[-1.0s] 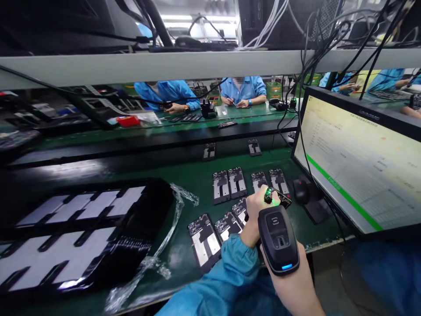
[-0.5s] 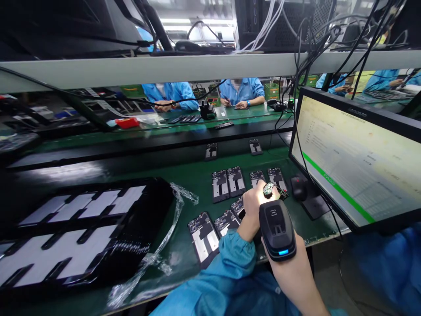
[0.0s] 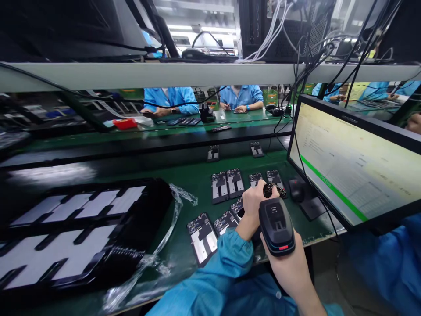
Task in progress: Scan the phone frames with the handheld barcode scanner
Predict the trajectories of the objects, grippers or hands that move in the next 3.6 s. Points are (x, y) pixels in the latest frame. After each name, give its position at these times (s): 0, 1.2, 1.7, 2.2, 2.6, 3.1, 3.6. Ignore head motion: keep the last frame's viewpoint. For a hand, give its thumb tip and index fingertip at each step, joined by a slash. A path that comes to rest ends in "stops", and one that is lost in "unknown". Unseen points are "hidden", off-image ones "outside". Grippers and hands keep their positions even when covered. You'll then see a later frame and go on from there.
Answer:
black handheld barcode scanner: (276, 226) hidden hidden (297, 222) (296, 221) (300, 213) (309, 213)
black phone frame: (274, 193) hidden hidden (288, 241) (288, 241) (288, 241) (289, 235)
white-labelled phone battery: hidden (112, 200) (201, 193) (257, 189) (268, 199) (276, 217) (290, 229)
left hand: (272, 188)/(266, 192) (146, 193)/(147, 190) unknown

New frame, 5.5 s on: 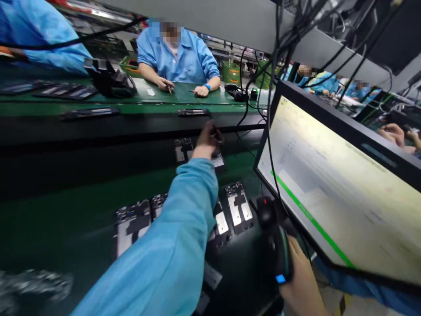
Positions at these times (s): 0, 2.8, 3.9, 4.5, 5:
black phone frame: hidden (210, 267) (194, 255) (189, 268) (200, 264)

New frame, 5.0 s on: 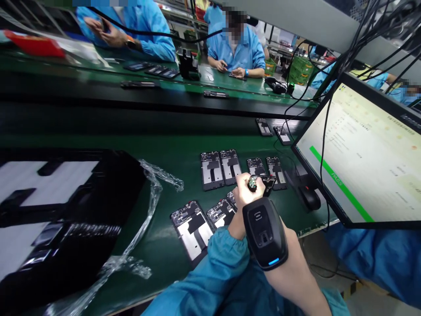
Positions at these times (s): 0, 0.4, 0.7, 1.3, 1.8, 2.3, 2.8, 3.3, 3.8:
black handheld barcode scanner: (264, 233) (269, 232) (272, 233) (277, 238) (280, 243) (287, 244) (287, 243) (279, 231) (281, 230)
black phone frame: (262, 189) (264, 189) (265, 187) (269, 188) (270, 189) (275, 192) (275, 189) (269, 183) (272, 183)
left hand: (258, 179)/(251, 179) (260, 179)/(250, 173) (261, 179)/(249, 171) (264, 178)/(250, 168) (264, 179)/(249, 168) (273, 183)/(258, 173) (271, 180)/(258, 170) (265, 175)/(252, 166) (267, 174)/(253, 164)
right hand: (256, 248)/(257, 238) (261, 244)/(262, 239) (264, 246)/(266, 242) (268, 252)/(267, 238) (267, 257)/(267, 242) (277, 265)/(278, 242) (272, 259)/(277, 239) (264, 242)/(269, 237) (264, 241)/(270, 236)

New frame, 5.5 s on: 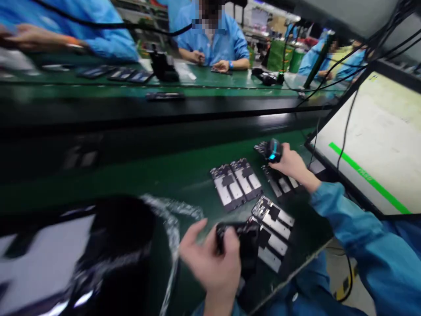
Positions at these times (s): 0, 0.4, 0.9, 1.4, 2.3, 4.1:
black handheld barcode scanner: (274, 152) (311, 184) (384, 228) (371, 218) (351, 204) (329, 219)
black phone frame: (243, 250) (312, 261) (336, 236) (335, 228) (327, 229) (335, 242)
left hand: (231, 228)/(213, 224) (288, 212)/(272, 197) (325, 212)/(316, 202) (328, 225)/(319, 206) (330, 224)/(319, 208) unknown
right hand: (270, 164)/(281, 149) (309, 195)/(314, 188) (377, 242)/(380, 240) (368, 232)/(376, 238) (350, 219)/(363, 223) (329, 229)/(319, 213)

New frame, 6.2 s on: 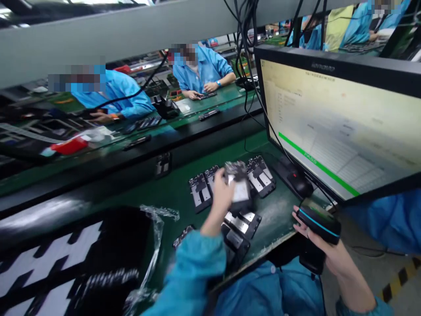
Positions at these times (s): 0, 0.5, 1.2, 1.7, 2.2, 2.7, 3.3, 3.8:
black handheld barcode scanner: (305, 217) (302, 204) (286, 225) (271, 205) (277, 228) (273, 220) (253, 214) (270, 218)
black phone frame: (261, 183) (237, 133) stops
black phone frame: (255, 178) (255, 178) (244, 195) (259, 200) (254, 198) (252, 195) (249, 192) (245, 198)
white-labelled phone battery: (261, 184) (237, 134) stops

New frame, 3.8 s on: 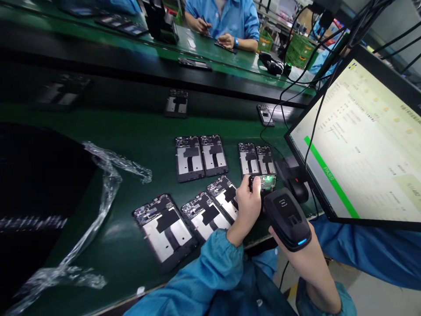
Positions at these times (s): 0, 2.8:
black handheld barcode scanner: (287, 219) (284, 206)
black phone frame: (262, 190) (273, 216)
left hand: (256, 177)/(255, 189) outside
right hand: (271, 232)/(275, 219) (280, 218)/(277, 203)

